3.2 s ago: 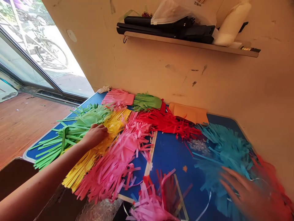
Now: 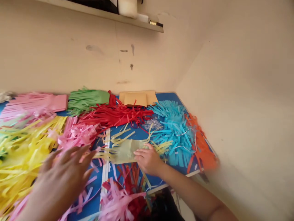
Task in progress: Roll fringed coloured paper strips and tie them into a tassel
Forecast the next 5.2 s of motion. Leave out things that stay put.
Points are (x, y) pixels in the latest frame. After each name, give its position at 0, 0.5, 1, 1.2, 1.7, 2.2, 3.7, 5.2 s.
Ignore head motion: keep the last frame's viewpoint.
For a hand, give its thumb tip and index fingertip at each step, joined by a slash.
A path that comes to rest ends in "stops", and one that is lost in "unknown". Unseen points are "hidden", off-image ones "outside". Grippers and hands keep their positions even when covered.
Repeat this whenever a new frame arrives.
yellow fringed paper sheet: (127, 151) (132, 151) (131, 150) (131, 151) (131, 151) (131, 148) (130, 147) (130, 144)
left hand: (97, 166)/(100, 151) (126, 156)/(124, 157) (123, 149)/(121, 153) (123, 149)/(121, 153) (126, 156)/(128, 158) (122, 154)/(124, 153) (123, 149)/(126, 149) (127, 147)/(126, 149)
right hand: (136, 161)/(135, 161) (140, 150)/(141, 153) (136, 144)/(140, 146) (135, 145)/(140, 146) (137, 152)/(134, 149) (139, 149)/(139, 147) (132, 149)/(134, 146) (134, 144)/(136, 145)

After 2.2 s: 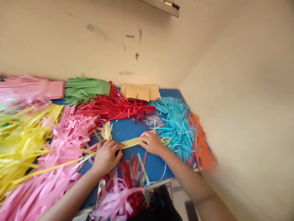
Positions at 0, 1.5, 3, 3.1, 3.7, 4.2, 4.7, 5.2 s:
yellow fringed paper sheet: (130, 143) (130, 142) (130, 139) (130, 140) (130, 143) (130, 142) (131, 141) (139, 175)
left hand: (121, 148)/(123, 147) (122, 143)/(125, 143) (127, 142)/(126, 143) (126, 140)/(125, 144) (118, 147)/(119, 147) (121, 144)/(123, 143) (124, 143)/(129, 144) (130, 162)/(133, 160)
right hand: (139, 144)/(139, 142) (132, 144)/(133, 141) (134, 138)/(135, 140) (134, 138)/(135, 139) (139, 142)/(141, 141) (139, 139)/(139, 140) (135, 141)/(137, 143) (132, 165)/(133, 162)

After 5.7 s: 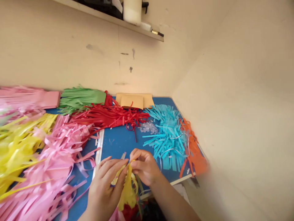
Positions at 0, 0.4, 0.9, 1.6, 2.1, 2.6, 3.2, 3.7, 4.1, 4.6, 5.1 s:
yellow fringed paper sheet: (128, 184) (119, 159) (119, 164) (121, 161) (125, 179) (107, 177) (115, 182) (115, 183) (116, 183) (116, 187) (116, 185)
small clear plastic bead: hidden hidden hidden hidden hidden hidden (126, 158) (126, 162) (126, 163) (126, 166) (127, 168)
left hand: (124, 170)/(129, 165) (127, 168)/(131, 168) (127, 170)/(131, 171) (128, 169)/(130, 170) (130, 169)/(128, 169) (108, 155)/(109, 163) (123, 161)/(123, 162) (123, 163)/(125, 166) (123, 165)/(124, 166) (124, 168)/(124, 170) (126, 169)/(125, 168)
right hand: (130, 166)/(133, 163) (133, 169)/(137, 165) (133, 168)/(138, 164) (132, 165)/(134, 165) (131, 167)/(131, 167) (152, 132)/(151, 133) (126, 159)/(126, 156) (128, 162)/(128, 159) (129, 162)/(128, 161) (128, 166)/(126, 166) (128, 165)/(129, 170)

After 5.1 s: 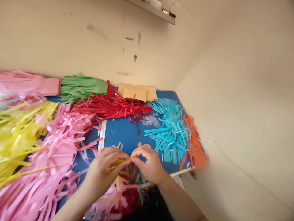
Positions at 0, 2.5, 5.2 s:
white string: (162, 157) (150, 159) hidden
left hand: (129, 160)/(128, 159) (127, 158)/(124, 155) outside
right hand: (131, 156)/(132, 161) (150, 153)/(150, 157) unknown

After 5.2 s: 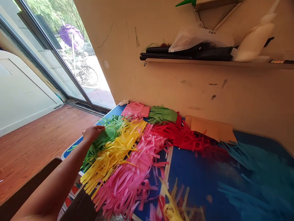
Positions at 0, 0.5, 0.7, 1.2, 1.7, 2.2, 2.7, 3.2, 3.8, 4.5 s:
light green fringed paper sheet: (110, 130) (108, 131) (106, 128) (194, 157) (208, 165) (179, 170) (202, 190) (201, 186) (196, 182) (192, 182)
left hand: (105, 128)/(101, 129) (103, 128)/(100, 127) (101, 118)/(102, 115) (185, 145)/(178, 134) (193, 175)/(204, 162) (160, 171)/(172, 163) (184, 188)/(195, 187) (174, 171)/(185, 169) (190, 190)/(191, 187) (184, 174)/(180, 175)

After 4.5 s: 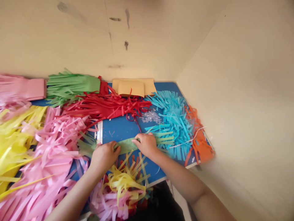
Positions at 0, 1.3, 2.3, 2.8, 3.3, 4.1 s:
light green fringed paper sheet: (127, 145) (128, 145) (130, 143) (126, 140) stops
left hand: (118, 145)/(116, 148) (118, 149)/(119, 148) (115, 144)/(118, 142) (120, 145)/(121, 144) (115, 146)/(116, 146) (119, 144)/(122, 144)
right hand: (132, 140)/(135, 141) (135, 149)/(136, 147) (139, 135)/(141, 136) (132, 141)/(134, 141) (135, 140)/(137, 140) (131, 139)/(134, 141)

